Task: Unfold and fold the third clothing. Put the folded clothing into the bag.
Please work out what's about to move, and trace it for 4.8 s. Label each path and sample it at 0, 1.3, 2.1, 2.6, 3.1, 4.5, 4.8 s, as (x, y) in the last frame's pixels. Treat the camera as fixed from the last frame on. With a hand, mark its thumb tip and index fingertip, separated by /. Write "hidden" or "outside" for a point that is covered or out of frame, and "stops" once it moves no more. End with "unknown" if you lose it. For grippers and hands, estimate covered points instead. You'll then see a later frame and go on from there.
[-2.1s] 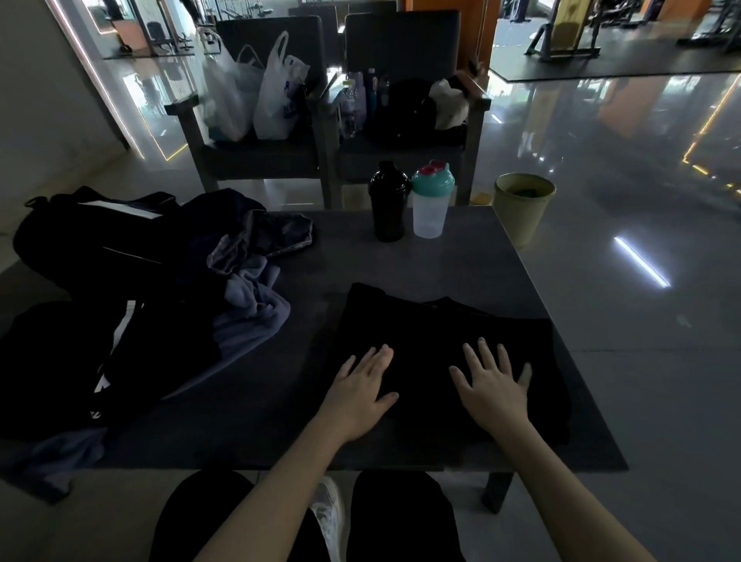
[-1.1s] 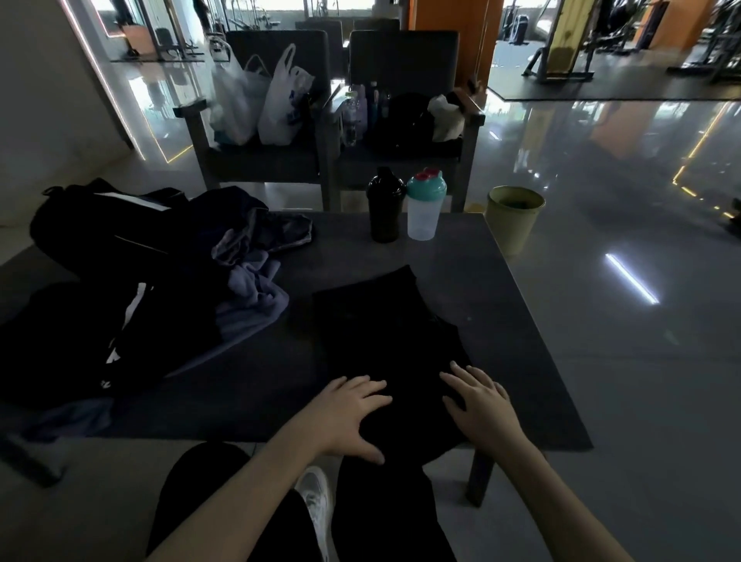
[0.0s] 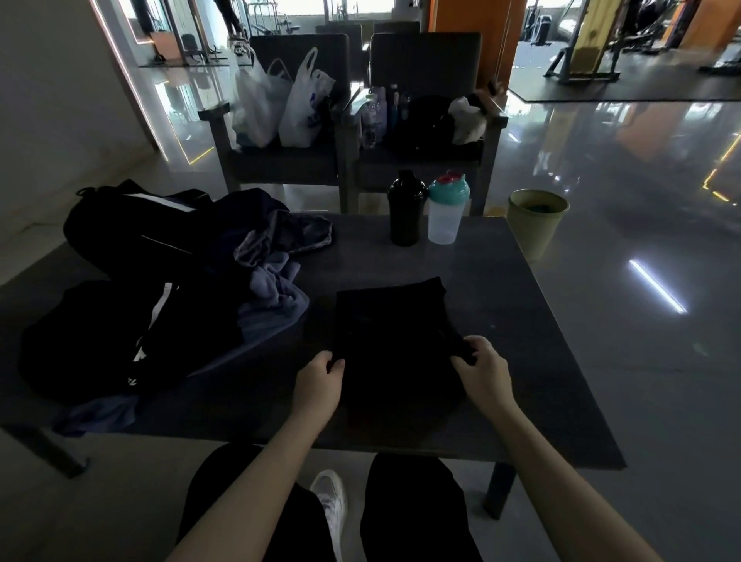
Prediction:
plain black garment: (396, 342) (396, 342) (398, 333) (404, 334) (396, 336) (308, 347) (243, 327)
left hand: (341, 357)/(337, 355) (356, 343)/(360, 341) (356, 324)/(353, 318) (354, 305)/(340, 306) (356, 309)/(342, 313) (267, 298)/(264, 283) (171, 255)/(179, 253)
right hand: (452, 356)/(461, 339) (437, 365)/(433, 353) (433, 323)/(437, 315) (455, 330)/(456, 321) (412, 320)/(415, 303) (308, 325)/(307, 321) (238, 293)/(239, 290)

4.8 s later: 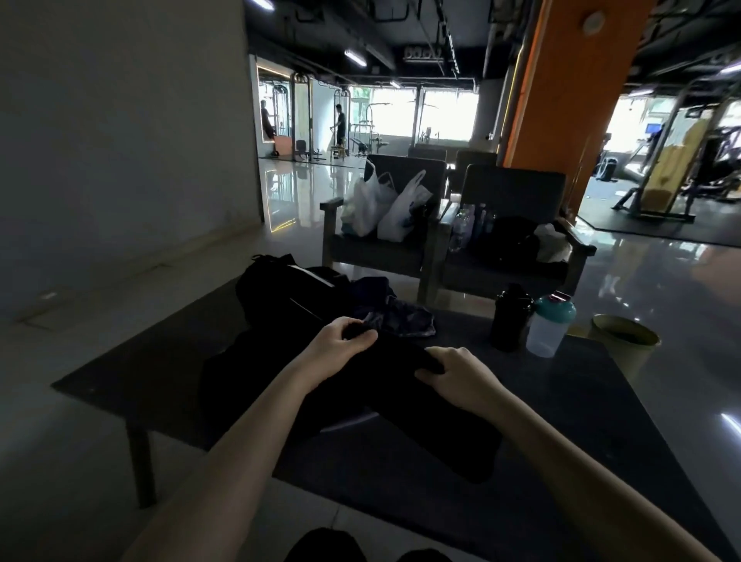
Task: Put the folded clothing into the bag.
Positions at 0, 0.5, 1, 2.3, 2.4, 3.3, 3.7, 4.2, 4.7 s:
plain black garment: (415, 400) (329, 311) (313, 300) (326, 286) (329, 284) (313, 309) (311, 310) hidden hidden
black duffel bag with white labels: (293, 294) (293, 294) (297, 287) (300, 284) (302, 281) (293, 291) (293, 291) (296, 295) (293, 290)
left hand: (375, 329)/(372, 327) (290, 304)/(289, 298) (299, 284)/(303, 284) (307, 298)/(310, 282) (310, 293)/(314, 277) (305, 314)/(301, 311) (298, 311)/(293, 310) (266, 317)/(268, 312) (263, 285)/(256, 296)
right hand: (416, 370)/(413, 367) (352, 291)/(358, 293) (327, 307)/(328, 293) (350, 258)/(345, 255) (352, 257)/(345, 255) (336, 290)/(337, 276) (331, 297)/(338, 279) (327, 303)/(341, 285) (329, 292)/(339, 288)

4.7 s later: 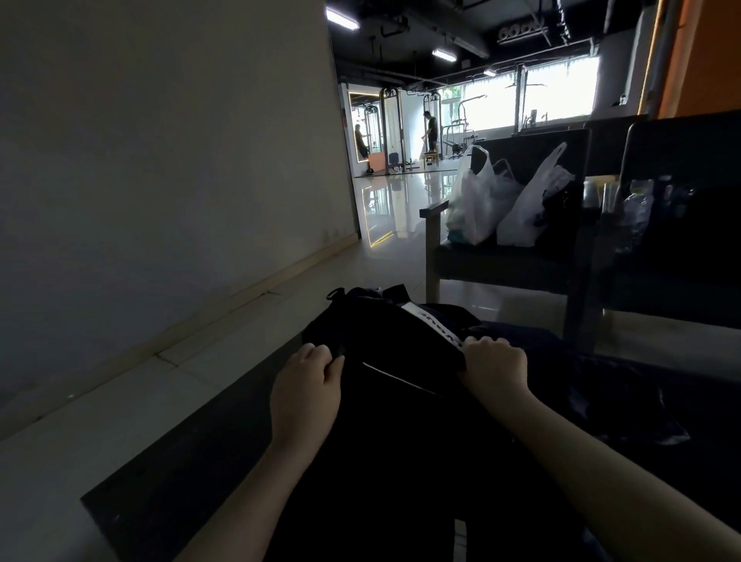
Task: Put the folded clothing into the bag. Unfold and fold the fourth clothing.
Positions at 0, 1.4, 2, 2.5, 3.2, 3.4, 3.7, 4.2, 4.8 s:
black duffel bag with white labels: (391, 353) (393, 356) (400, 354) (395, 371) stops
black shirt with white stripes: (423, 527) (423, 527) (423, 527) outside outside outside outside outside outside
left hand: (340, 355)/(327, 380) (372, 430)/(379, 407) (400, 390)/(399, 374) outside/(433, 532) outside/(690, 505) outside outside outside outside
right hand: (453, 354)/(469, 343) (438, 411)/(452, 397) (463, 372)/(467, 356) (478, 561)/(488, 550) outside outside unknown

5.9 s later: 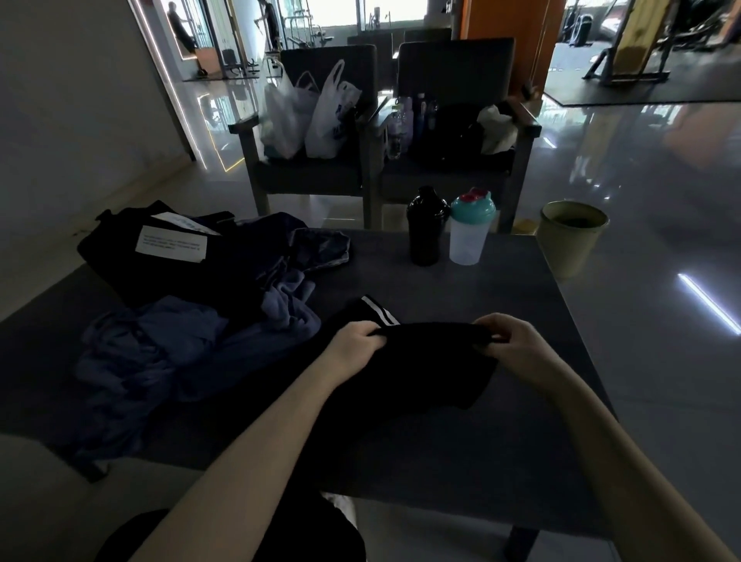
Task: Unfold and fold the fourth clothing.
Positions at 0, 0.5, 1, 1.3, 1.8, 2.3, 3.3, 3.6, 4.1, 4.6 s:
black shirt with white stripes: (399, 382) (405, 379) (409, 375) (413, 393) (417, 410) (385, 383) (399, 358) (392, 355) (397, 350) (444, 329)
left hand: (385, 339)/(390, 343) (441, 305)/(432, 293) (400, 286)/(419, 302) (381, 365)/(383, 345) (388, 322)/(400, 309) (354, 274)/(363, 269) (299, 261)/(296, 263) (308, 276)/(303, 283) (323, 289)/(306, 271) (287, 187)/(295, 211)
right hand: (476, 352)/(466, 329) (463, 287)/(441, 289) (465, 328)/(451, 302) (517, 383)/(495, 378) (479, 374)/(479, 372) (454, 330)/(447, 340) (550, 287)/(558, 263) (500, 313)/(526, 249) (558, 270)/(557, 257) (663, 185)/(657, 194)

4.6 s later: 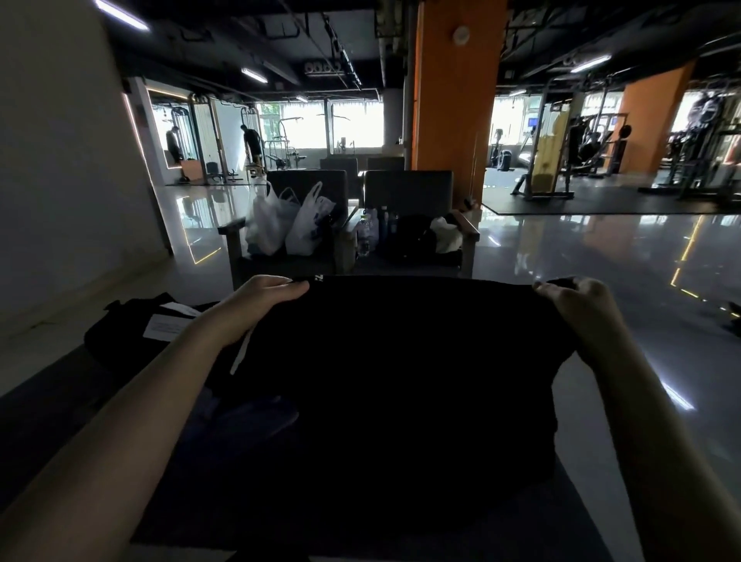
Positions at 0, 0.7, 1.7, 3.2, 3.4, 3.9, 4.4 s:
black shirt with white stripes: (417, 382) (395, 403) (402, 415) (423, 426) (423, 426) (414, 425) (415, 423)
left hand: (309, 283)/(314, 299) (329, 326)/(320, 329) (367, 366)/(361, 352) (369, 433)/(366, 428) (357, 391)/(354, 402) (339, 460)/(326, 460) (336, 359)/(334, 381)
right hand: (535, 282)/(533, 287) (486, 319)/(493, 323) (440, 371)/(460, 362) (509, 473)/(515, 456) (509, 477)/(519, 454) (492, 485)/(502, 449) (463, 480)/(454, 462)

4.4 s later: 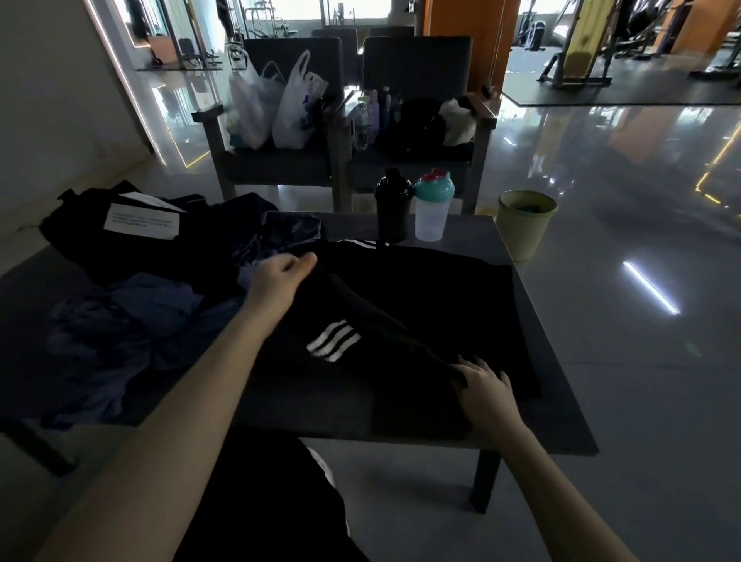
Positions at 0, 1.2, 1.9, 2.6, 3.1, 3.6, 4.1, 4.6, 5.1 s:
black shirt with white stripes: (405, 319) (399, 331) (377, 336) (396, 336) (391, 331) (395, 334) (388, 331) (384, 338) (382, 348)
left hand: (314, 249)/(312, 274) (304, 394)/(300, 394) (283, 373)/(284, 385) (285, 376)/(285, 372) (266, 360)/(266, 350) (315, 324)/(307, 324) (284, 318)/(265, 323) (270, 359)/(241, 366) (250, 368)/(243, 374)
right hand: (452, 373)/(445, 357) (317, 349)/(326, 338) (329, 263)/(325, 274) (357, 348)/(356, 317) (363, 332)/(371, 307) (393, 337)/(397, 319) (407, 343)/(419, 323) (449, 378)/(468, 354) (512, 415)/(529, 391)

